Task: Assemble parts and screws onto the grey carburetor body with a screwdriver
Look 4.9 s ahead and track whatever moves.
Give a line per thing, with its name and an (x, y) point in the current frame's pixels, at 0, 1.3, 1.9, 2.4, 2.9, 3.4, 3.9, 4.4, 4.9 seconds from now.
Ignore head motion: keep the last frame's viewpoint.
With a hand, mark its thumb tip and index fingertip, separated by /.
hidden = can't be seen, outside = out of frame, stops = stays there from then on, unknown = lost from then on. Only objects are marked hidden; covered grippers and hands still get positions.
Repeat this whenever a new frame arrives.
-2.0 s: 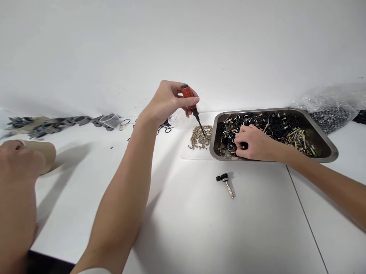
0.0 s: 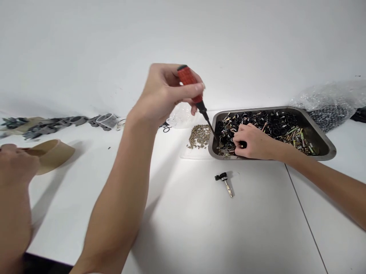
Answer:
red-handled screwdriver: (196, 94) (216, 111) (218, 113) (218, 117) (214, 108) (222, 113) (216, 105) (208, 101) (217, 112)
left hand: (214, 95)/(202, 96) (230, 112)/(221, 110) (232, 116)/(222, 114) (229, 119)/(223, 119) (227, 108)/(219, 108) (236, 116)/(227, 114) (230, 108)/(220, 108) (220, 103)/(213, 103) (225, 116)/(220, 115)

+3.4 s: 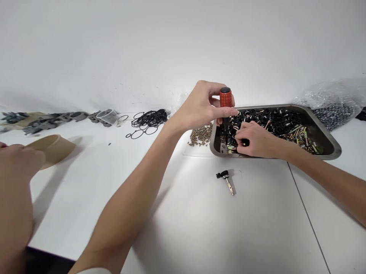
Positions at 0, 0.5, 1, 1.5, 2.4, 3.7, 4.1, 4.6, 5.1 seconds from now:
red-handled screwdriver: (226, 110) (219, 101) (212, 96) (221, 108) (196, 86) (191, 105) (194, 106) (190, 105) (201, 115)
left hand: (240, 113)/(230, 110) (234, 104)/(224, 103) (224, 99)/(217, 98) (229, 112)/(223, 112) (212, 90)/(203, 90) (202, 109)/(197, 109) (203, 108)/(198, 108) (200, 106)/(194, 107) (213, 118)/(204, 115)

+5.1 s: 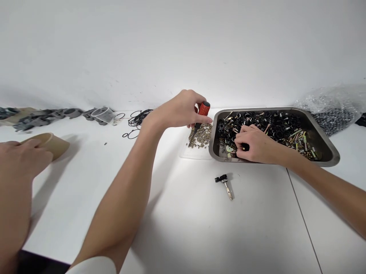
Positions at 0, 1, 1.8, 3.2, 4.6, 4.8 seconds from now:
red-handled screwdriver: (200, 119) (198, 103) (231, 116) (226, 111) stops
left hand: (212, 122)/(203, 119) (212, 107)/(202, 105) (245, 123)/(236, 118) (238, 116)/(232, 111) (237, 119)/(231, 113) (239, 120)/(234, 115)
right hand: (236, 151)/(248, 152) (236, 150)/(248, 152) (239, 140)/(253, 143) (234, 144)/(233, 124) (251, 146)/(243, 130) (254, 146)/(243, 131)

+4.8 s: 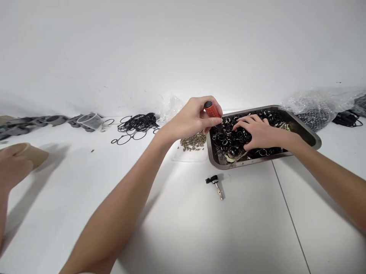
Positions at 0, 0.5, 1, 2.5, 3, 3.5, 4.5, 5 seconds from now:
red-handled screwdriver: (213, 115) (210, 107) (204, 104) (244, 150) (208, 125) (182, 107) (189, 110) (247, 162)
metal tray of black and brass parts: (260, 136) (259, 136) (258, 136) (265, 157) stops
left hand: (225, 122)/(220, 118) (226, 112)/(217, 109) (228, 111)/(212, 109) (255, 164)/(246, 162) unknown
right hand: (244, 146)/(233, 132) (243, 149)/(232, 135) (243, 147)/(233, 137) (245, 170)/(233, 158) (246, 169)/(234, 157) (247, 169)/(236, 160) stops

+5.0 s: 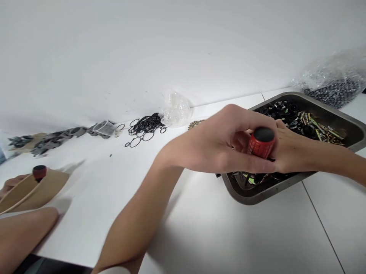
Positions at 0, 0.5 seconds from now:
red-handled screwdriver: (259, 151) (172, 86)
left hand: (276, 166)/(273, 164) (192, 94)/(183, 92)

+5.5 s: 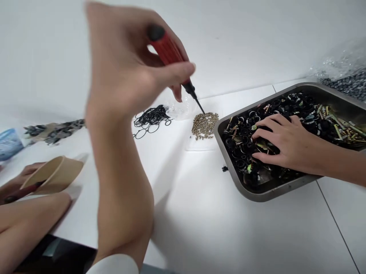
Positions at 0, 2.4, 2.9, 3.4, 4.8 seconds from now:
right hand: (253, 152)/(255, 144) (264, 147)/(258, 145) (270, 139)/(268, 139) (270, 137)/(269, 139) (246, 155)/(228, 138)

